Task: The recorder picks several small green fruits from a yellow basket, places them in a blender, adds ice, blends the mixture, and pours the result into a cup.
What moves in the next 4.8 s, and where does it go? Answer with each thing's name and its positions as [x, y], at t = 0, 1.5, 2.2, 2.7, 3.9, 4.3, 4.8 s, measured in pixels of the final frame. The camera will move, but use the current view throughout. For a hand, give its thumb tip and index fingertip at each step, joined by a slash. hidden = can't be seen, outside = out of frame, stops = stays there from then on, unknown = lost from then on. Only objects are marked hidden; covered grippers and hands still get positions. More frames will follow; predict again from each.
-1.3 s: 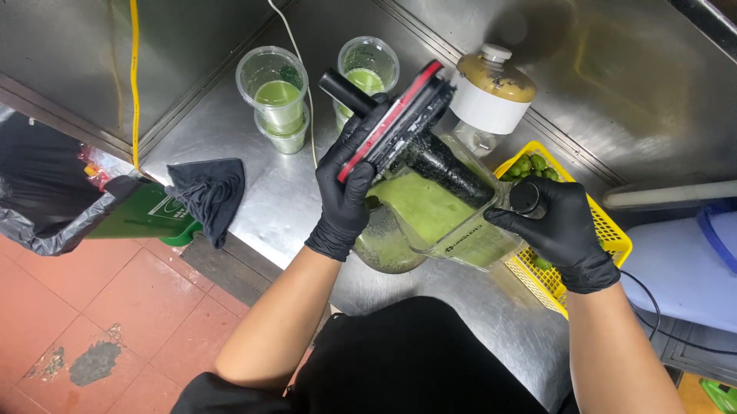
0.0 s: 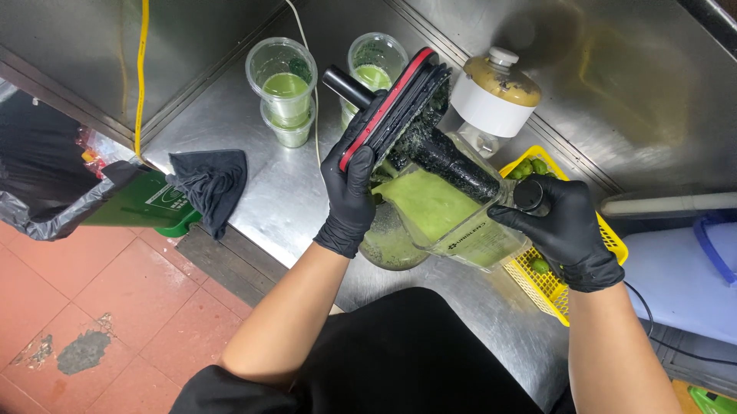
black and red blender lid with tamper: [394, 115] [391, 107] [387, 105] [385, 105] [419, 148] [400, 139] [377, 120]
left hand: [370, 151]/[374, 113] [360, 145]/[365, 118] [357, 145]/[363, 119] [354, 145]/[363, 122] [403, 186]/[401, 130] [380, 177]/[384, 124] [347, 156]/[360, 137]
right hand: [497, 218]/[509, 200] [497, 208]/[515, 198] [495, 210]/[516, 200] [494, 211]/[513, 196] [488, 207]/[506, 188] stops

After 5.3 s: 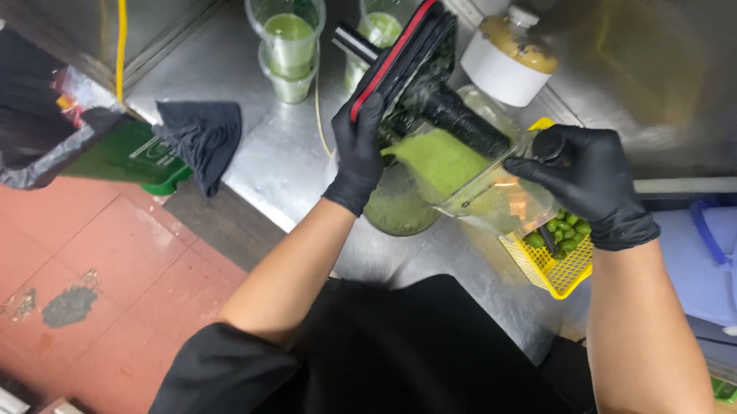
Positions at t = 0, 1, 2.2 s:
clear blender jar: [478, 170] [478, 183] [530, 288]
black and red blender lid with tamper: [405, 67] [410, 64] [560, 273]
left hand: [374, 104]/[383, 100] [384, 106]/[388, 78] [530, 263]/[575, 229]
right hand: [512, 172]/[537, 162] [511, 175]/[528, 164] [552, 333]/[550, 320]

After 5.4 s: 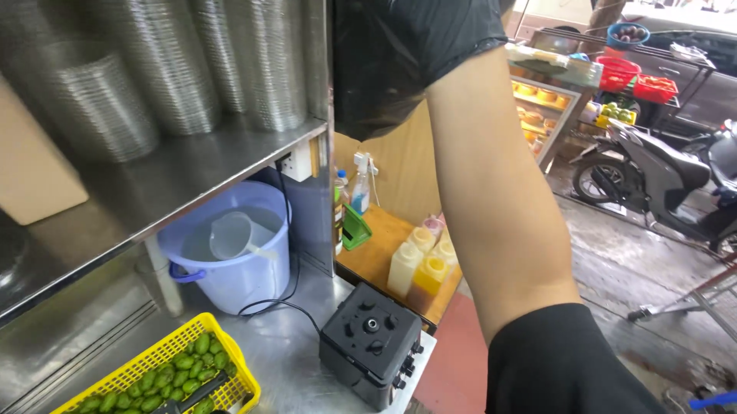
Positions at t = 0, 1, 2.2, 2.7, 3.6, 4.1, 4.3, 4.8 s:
stack of empty clear plastic cups: hidden outside [242, 401] outside stops
left hand: outside/[220, 369] outside outside outside outside outside outside outside
right hand: [433, 134]/[427, 127] outside outside outside outside outside outside outside

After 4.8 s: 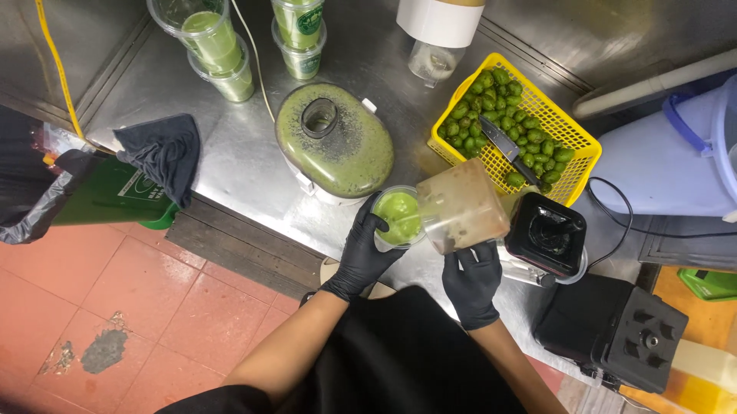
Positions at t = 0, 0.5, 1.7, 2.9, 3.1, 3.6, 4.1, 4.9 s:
clear blender jar: [521, 239] [521, 239] [519, 236] [471, 182] [444, 142] [418, 139] [409, 134] [404, 132]
black and red blender lid with tamper: [546, 235] [546, 235] [546, 235] [460, 135] [401, 77] [355, 56] [353, 62] [341, 46]
clear plastic cup: [398, 216] [339, 242] [250, 189] stops
translucent juice pitcher: [462, 206] [406, 201] hidden hidden hidden hidden hidden hidden
left hand: [406, 248]/[385, 225] [355, 272]/[329, 253] [283, 234]/[232, 219] [442, 178]/[452, 111] [366, 110]/[369, 47] [311, 77]/[308, 29] [308, 78]/[304, 35] [291, 73]/[287, 30]
right hand: [450, 248]/[451, 238] [426, 214]/[424, 215] [520, 283]/[530, 278] [507, 197]/[534, 167] [482, 152]/[514, 123] [443, 130]/[466, 106] [425, 128]/[446, 99] [420, 121]/[441, 89]

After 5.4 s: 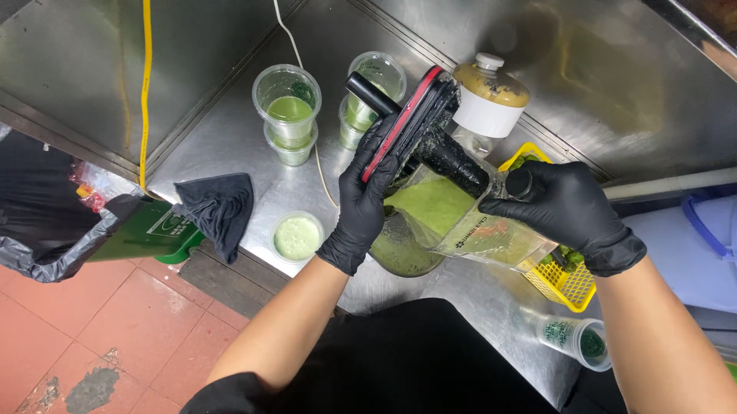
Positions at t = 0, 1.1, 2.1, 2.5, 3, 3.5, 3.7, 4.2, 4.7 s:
clear blender jar: [466, 215] [473, 216] [478, 219] [480, 218] [482, 216] [484, 216] stops
black and red blender lid with tamper: [410, 124] [416, 120] [420, 118] [420, 116] [420, 114] [420, 110] [418, 107] stops
right hand: [490, 212]/[508, 183] [495, 210]/[515, 184] [497, 213]/[516, 187] [498, 212]/[516, 185] [498, 211]/[518, 185] [499, 207]/[522, 183] stops

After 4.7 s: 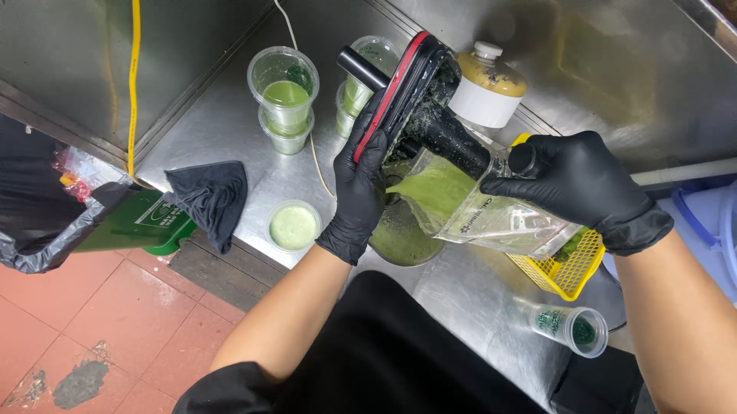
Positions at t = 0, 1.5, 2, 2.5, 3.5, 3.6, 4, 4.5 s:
clear blender jar: [484, 201] [486, 198] [488, 197] [493, 202] [500, 196] [500, 196] [502, 195] [486, 188]
black and red blender lid with tamper: [408, 97] [399, 93] [399, 92] [400, 94] [392, 95] [391, 95] [380, 96] [370, 111]
left hand: [378, 140]/[379, 103] [373, 138]/[375, 108] [372, 138]/[372, 108] [371, 140]/[376, 115] [355, 137]/[369, 113] [354, 136]/[368, 113] [342, 137]/[354, 114] [336, 142]/[349, 122]
right hand: [492, 192]/[517, 169] [494, 186]/[522, 161] [495, 184]/[527, 161] [498, 187]/[533, 165] [498, 183]/[531, 161] [496, 182]/[530, 161] [483, 180]/[517, 156] [439, 174]/[479, 145]

